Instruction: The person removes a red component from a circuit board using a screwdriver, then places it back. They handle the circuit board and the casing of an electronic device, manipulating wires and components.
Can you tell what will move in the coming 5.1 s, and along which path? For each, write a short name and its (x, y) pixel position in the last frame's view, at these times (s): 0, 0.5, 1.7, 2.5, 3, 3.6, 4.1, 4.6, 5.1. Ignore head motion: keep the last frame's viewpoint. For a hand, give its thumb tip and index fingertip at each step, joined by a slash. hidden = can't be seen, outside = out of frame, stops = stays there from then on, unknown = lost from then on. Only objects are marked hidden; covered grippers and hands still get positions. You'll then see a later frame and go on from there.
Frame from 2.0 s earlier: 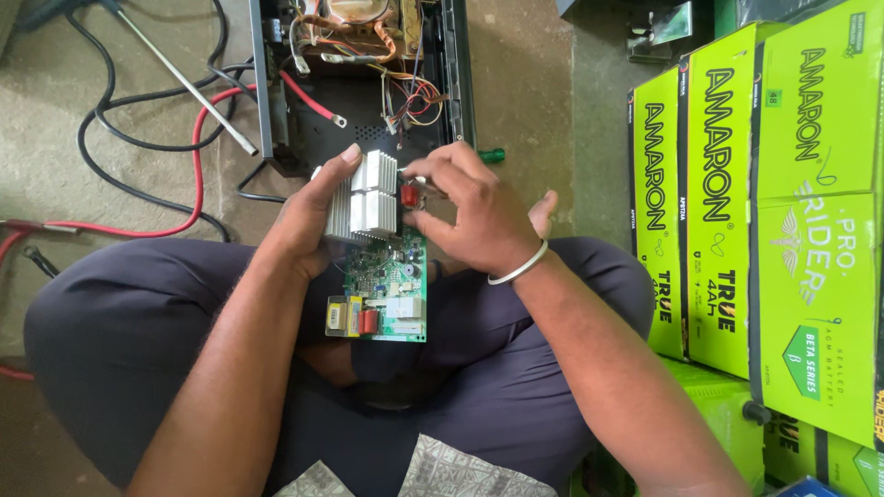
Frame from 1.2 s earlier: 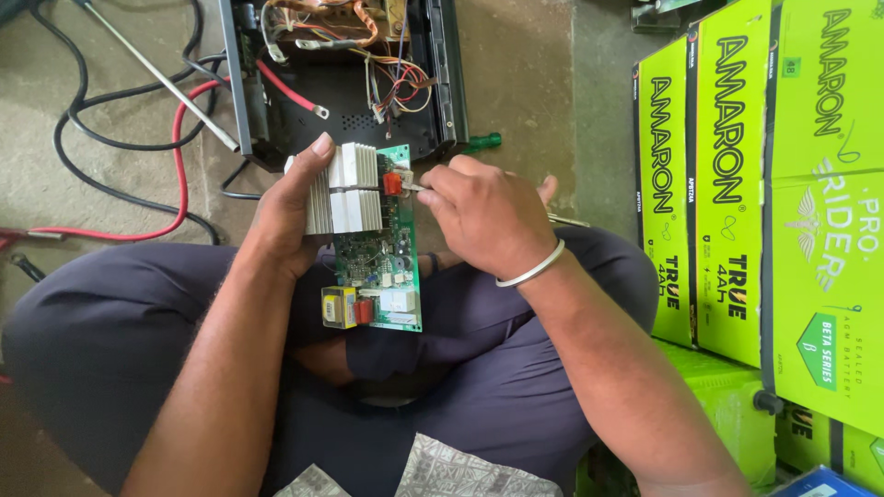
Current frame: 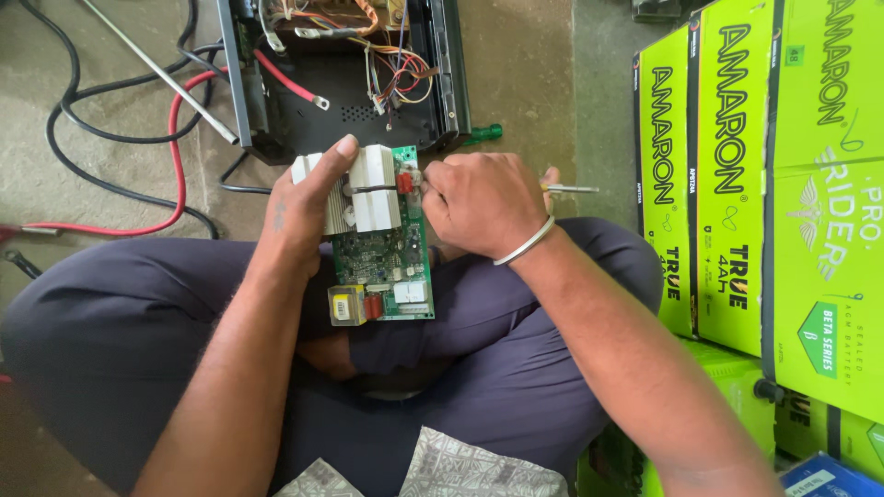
green circuit board with heat sinks: (373, 233) (373, 238) (382, 245) (379, 253) (386, 250) (386, 254) (379, 243) (362, 240) (361, 245)
small red blade fuse: (406, 181) (404, 185) (420, 198) (416, 203) hidden hidden (439, 151) (528, 130) (522, 174)
yellow-handled screwdriver: (508, 186) (504, 184) (516, 186) (511, 187) (508, 199) (512, 199) (509, 190) (505, 176) (499, 155)
left hand: (343, 146)/(360, 158) (340, 145)/(360, 155) (381, 156)/(340, 164) (371, 168)/(364, 176) (390, 171)/(330, 171) (388, 177)/(341, 182) (369, 182)/(367, 203) (338, 148)/(330, 142) (324, 146)/(339, 145)
right hand: (430, 189)/(448, 195) (427, 188)/(440, 194) (435, 198)/(455, 202) (433, 202)/(445, 202) (410, 211)/(448, 210) (398, 225)/(451, 218) (384, 143)/(452, 164) (465, 140)/(487, 117) (501, 205)/(505, 116)

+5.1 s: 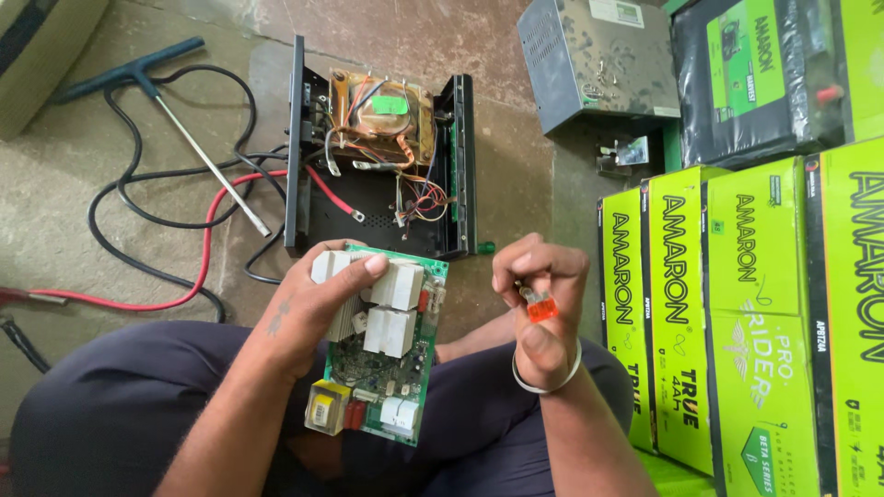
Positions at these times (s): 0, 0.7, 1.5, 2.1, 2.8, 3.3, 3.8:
green circuit board with heat sinks: (378, 342) (379, 419) (384, 398) (384, 398) (384, 398) (384, 398) (390, 394)
small red blade fuse: (541, 308) (528, 344) (438, 308) (395, 290) (402, 293) (407, 289) (465, 269)
yellow-handled screwdriver: (525, 291) (516, 304) (510, 314) hidden hidden hidden (492, 252)
left hand: (374, 261)/(374, 256) (444, 379)/(386, 330) (398, 291)/(404, 299) (397, 301)/(412, 295) (400, 297)/(419, 302) (398, 293)/(417, 307) (426, 331)/(410, 308)
right hand: (528, 331)/(527, 262) (511, 370)/(520, 307) (413, 293)/(406, 283) (413, 293)/(392, 277) (415, 297)/(400, 286) (419, 287)/(412, 283) (468, 258)/(471, 266)

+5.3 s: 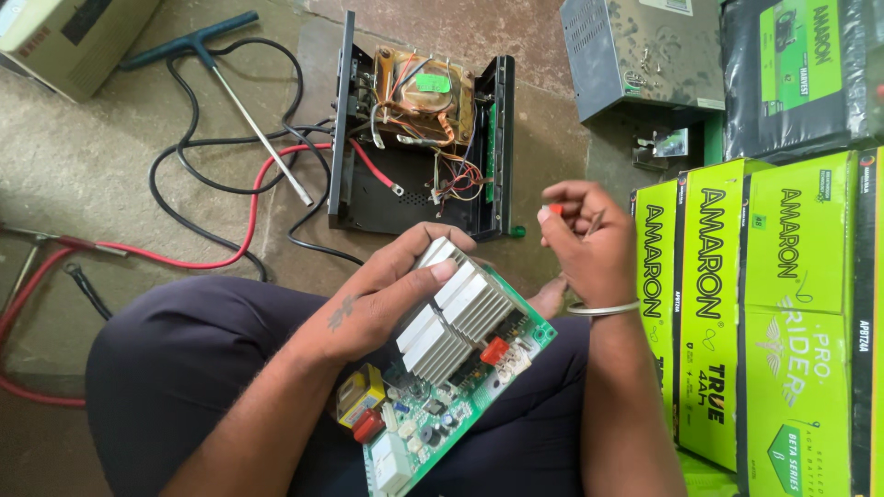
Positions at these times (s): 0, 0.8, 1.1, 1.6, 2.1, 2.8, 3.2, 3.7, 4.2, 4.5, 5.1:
green circuit board with heat sinks: (439, 370) (419, 351) (416, 355) (417, 349) (428, 315) (448, 246) (436, 243) (434, 244) (424, 240) (433, 242) (438, 244)
small red blade fuse: (554, 210) (489, 290) (487, 294) (484, 296) (488, 277) (494, 250) (484, 245) (488, 240) (453, 223) (488, 235) (492, 236)
yellow-handled screwdriver: (594, 224) (574, 303) (564, 302) (550, 299) (528, 267) (516, 273) (509, 276) (517, 275) (499, 270) (516, 276) (508, 285)
left hand: (446, 270)/(468, 251) (431, 241)/(440, 245) (431, 243)/(440, 247) (430, 243)/(435, 248) (422, 226)/(410, 214) (431, 231)/(402, 191) (430, 244)/(394, 164) (435, 253)/(398, 178) (388, 235)/(366, 169) (395, 250)/(387, 173) (399, 250)/(388, 179)
right hand: (545, 213)/(549, 196) (514, 291)/(502, 281) (506, 295)/(491, 280) (498, 294)/(482, 284) (483, 272)/(485, 258) (486, 268)/(500, 234) (481, 259)/(495, 216) (481, 250)/(494, 216) (467, 260)/(479, 204) (486, 252)/(500, 214) (486, 249)/(507, 213)

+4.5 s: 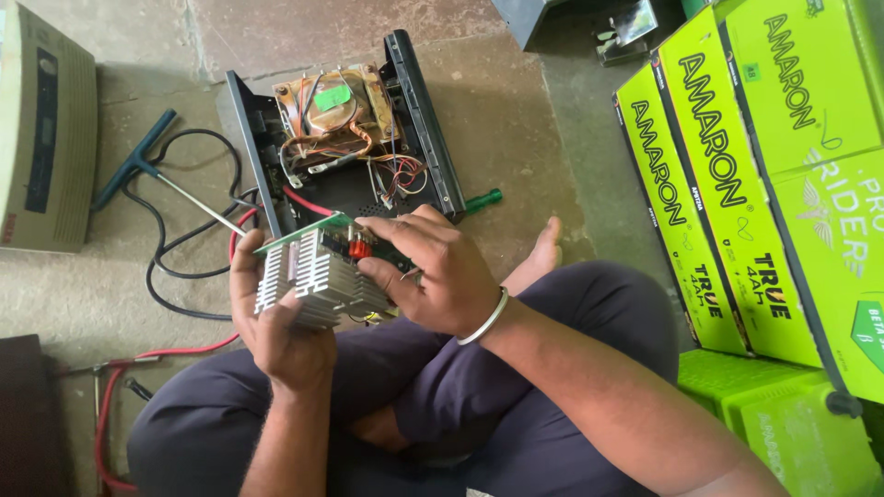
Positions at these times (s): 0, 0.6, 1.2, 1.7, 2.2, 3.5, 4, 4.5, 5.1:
green circuit board with heat sinks: (323, 275) (333, 273) (325, 276) (314, 275) (296, 284) (298, 293) (350, 285) (363, 303) (360, 329)
small red blade fuse: (360, 248) (362, 248) (362, 246) (356, 236) (337, 249) (341, 263) (329, 232) (356, 240) (368, 270)
yellow-handled screwdriver: (410, 273) (403, 286) (411, 267) (410, 256) (385, 272) (401, 278) (478, 192) (405, 234) (393, 219)
left hand: (286, 301)/(259, 230) (287, 301)/(263, 234) (305, 313)/(245, 246) (306, 299)/(265, 255) (272, 315)/(241, 258) (266, 320)/(241, 263) (254, 273)/(288, 234) (276, 251)/(305, 245) (273, 269)/(318, 244)
right hand: (365, 265)/(366, 221) (364, 263)/(367, 219) (363, 255)/(361, 221) (358, 240)/(356, 216) (338, 262)/(345, 226) (345, 283)/(348, 248) (484, 150)/(466, 132) (415, 246)/(396, 225) (410, 238)/(397, 217)

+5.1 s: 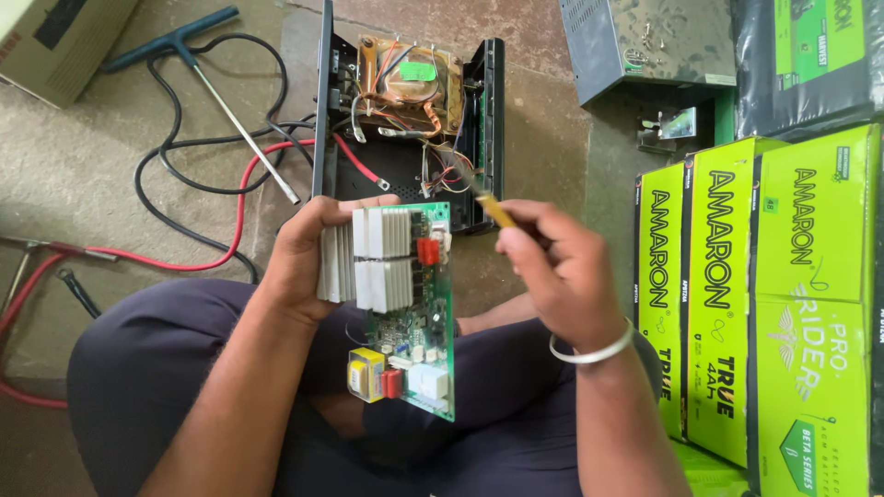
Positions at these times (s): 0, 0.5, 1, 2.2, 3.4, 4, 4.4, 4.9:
green circuit board with heat sinks: (398, 304) (393, 275) (381, 271) (371, 262) (415, 296) (399, 391) (412, 361) (404, 344)
small red blade fuse: (430, 250) (407, 213) (398, 206) (441, 259) (433, 241) (432, 352) (459, 297) (442, 270)
yellow-handled screwdriver: (497, 214) (500, 261) (501, 242) (457, 252) (496, 256) (498, 232) (500, 211) (616, 326)
left hand: (342, 210)/(390, 205) (315, 198)/(359, 188) (307, 189)/(344, 188) (339, 270)/(349, 192) (330, 216)/(378, 181) (318, 278)/(422, 217) (345, 240)/(416, 219) (330, 227)/(399, 207)
right hand: (509, 238)/(500, 214) (496, 276)/(488, 240) (523, 268)/(517, 237) (436, 270)/(457, 231) (503, 261)/(497, 253) (452, 267)/(440, 247) (502, 235)/(495, 216) (640, 337)/(639, 320)

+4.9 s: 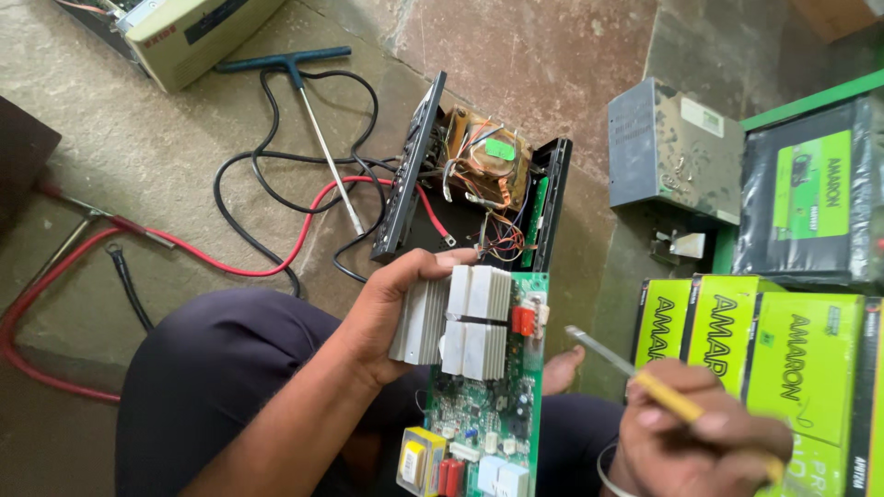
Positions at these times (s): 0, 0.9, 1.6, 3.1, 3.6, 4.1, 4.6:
green circuit board with heat sinks: (477, 380) (463, 354) (478, 400) (531, 328) (552, 338) (548, 342) (586, 304)
small red blade fuse: (525, 320) (492, 311) (523, 436) hidden hidden hidden hidden
yellow-handled screwdriver: (674, 402) (651, 411) (651, 453) (541, 214) (538, 223) (535, 231) (533, 238)
left hand: (441, 260)/(487, 255) (417, 266)/(455, 229) (480, 365)/(520, 289) (485, 313)/(504, 234) (511, 323)/(513, 247) (509, 321)/(508, 250) (558, 426)/(540, 248)
right hand: (700, 415)/(693, 400) (678, 471)/(667, 427) (648, 477)/(661, 454) (607, 289)/(564, 248) (591, 299)/(544, 274) (582, 302)/(537, 283) (617, 283)/(565, 262)

